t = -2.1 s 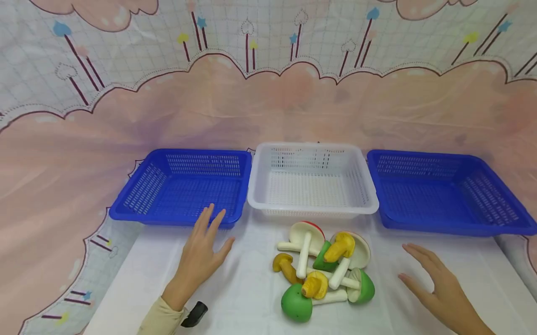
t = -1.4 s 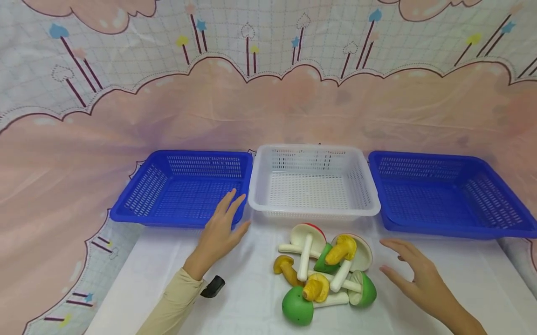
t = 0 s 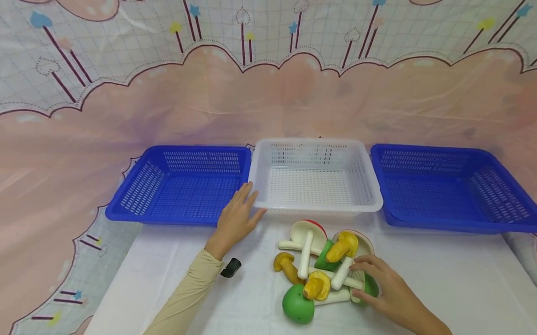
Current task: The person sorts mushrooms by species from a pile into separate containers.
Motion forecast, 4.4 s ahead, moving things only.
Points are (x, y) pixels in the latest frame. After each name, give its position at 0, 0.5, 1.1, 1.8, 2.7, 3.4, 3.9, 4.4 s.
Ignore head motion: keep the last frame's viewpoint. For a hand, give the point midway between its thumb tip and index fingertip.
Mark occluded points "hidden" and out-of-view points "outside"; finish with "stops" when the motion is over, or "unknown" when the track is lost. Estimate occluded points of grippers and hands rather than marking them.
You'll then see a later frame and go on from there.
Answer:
green-capped toy mushroom with white stem: (357, 285) (360, 284) (374, 284) (404, 293) (430, 259) (447, 218) (450, 204) (447, 196)
yellow toy mushroom: (315, 286) (315, 286) (323, 291) (335, 316) stops
right hand: (344, 282) (348, 285) (362, 284) (395, 289) (432, 258) (451, 219) (455, 199) (447, 193)

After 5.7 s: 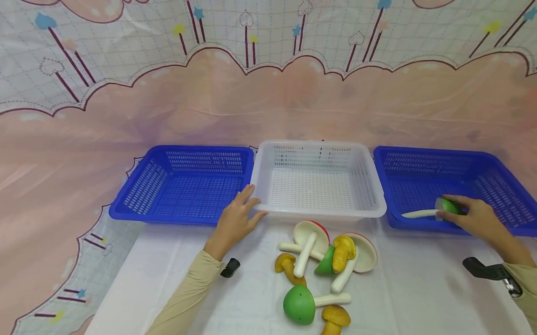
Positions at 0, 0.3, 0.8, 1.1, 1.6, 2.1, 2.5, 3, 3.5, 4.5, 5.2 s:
green-capped toy mushroom with white stem: (308, 303) (308, 303) (308, 303) (308, 303) (308, 303) (308, 303) (308, 303) (308, 303) (308, 303) (307, 303) (311, 292)
right hand: (434, 205) (435, 206) (435, 206) (432, 209) (416, 225) (393, 255) (380, 267) (358, 282) (344, 293) (332, 298) (342, 292)

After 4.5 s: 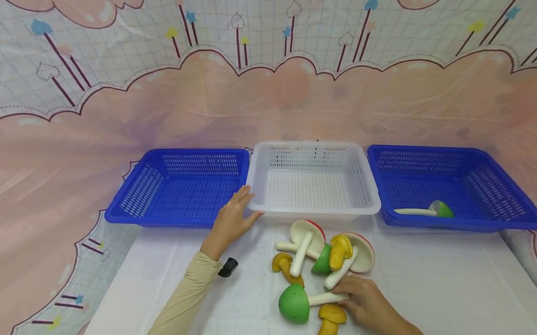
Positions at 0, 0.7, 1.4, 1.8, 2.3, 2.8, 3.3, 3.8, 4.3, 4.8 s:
green-capped toy mushroom with white stem: (304, 301) (307, 290) (347, 248) (371, 228) (386, 214) (404, 205) (412, 193) (414, 185) (412, 186) (402, 197)
right hand: (328, 296) (338, 289) (378, 255) (401, 236) (417, 224) (433, 213) (441, 201) (441, 193) (441, 193) (430, 196)

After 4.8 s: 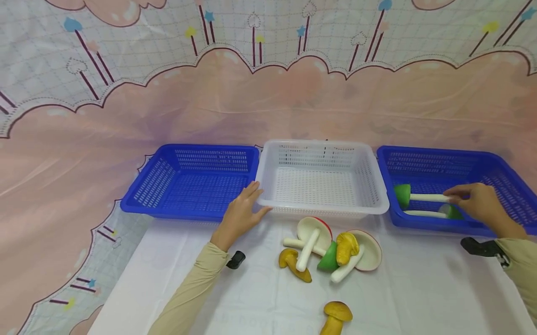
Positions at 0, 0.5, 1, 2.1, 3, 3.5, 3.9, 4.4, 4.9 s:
green-capped toy mushroom with white stem: (325, 254) (325, 254) (325, 254) (325, 254) (325, 254) (326, 255) (324, 253) (329, 247) (338, 245)
right hand: (440, 197) (441, 196) (432, 195) (408, 209) (347, 240) (321, 255) (316, 253) (322, 247) (329, 244)

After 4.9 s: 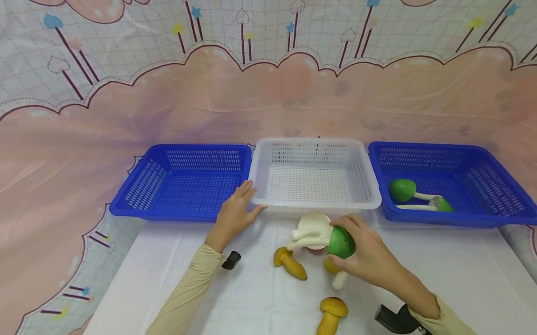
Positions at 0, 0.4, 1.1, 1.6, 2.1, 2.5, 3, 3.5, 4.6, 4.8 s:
green-capped toy mushroom with white stem: (332, 242) (349, 231) (370, 211) (387, 201) (407, 189) (425, 183) (444, 178) (443, 183) (418, 184) (428, 185)
right hand: (324, 241) (342, 229) (369, 206) (386, 197) (409, 185) (426, 179) (443, 170) (436, 177) (429, 186) (428, 186)

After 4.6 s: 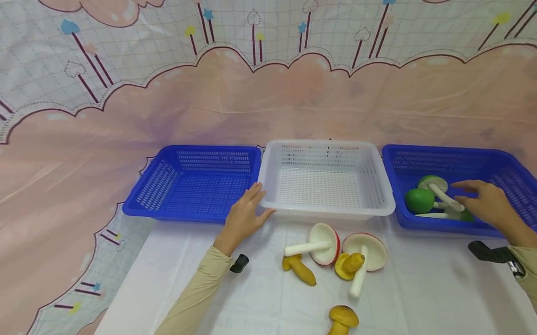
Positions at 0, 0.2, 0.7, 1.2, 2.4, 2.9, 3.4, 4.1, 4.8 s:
green-capped toy mushroom with white stem: (436, 190) (448, 193) stops
yellow toy mushroom: (341, 320) (341, 320) (341, 320) (341, 320) (341, 320) (343, 325) (342, 328) (344, 311) (354, 275)
right hand: (448, 191) (446, 192) (431, 208) (413, 236) (349, 304) (329, 333) (328, 334) (336, 307) (349, 273)

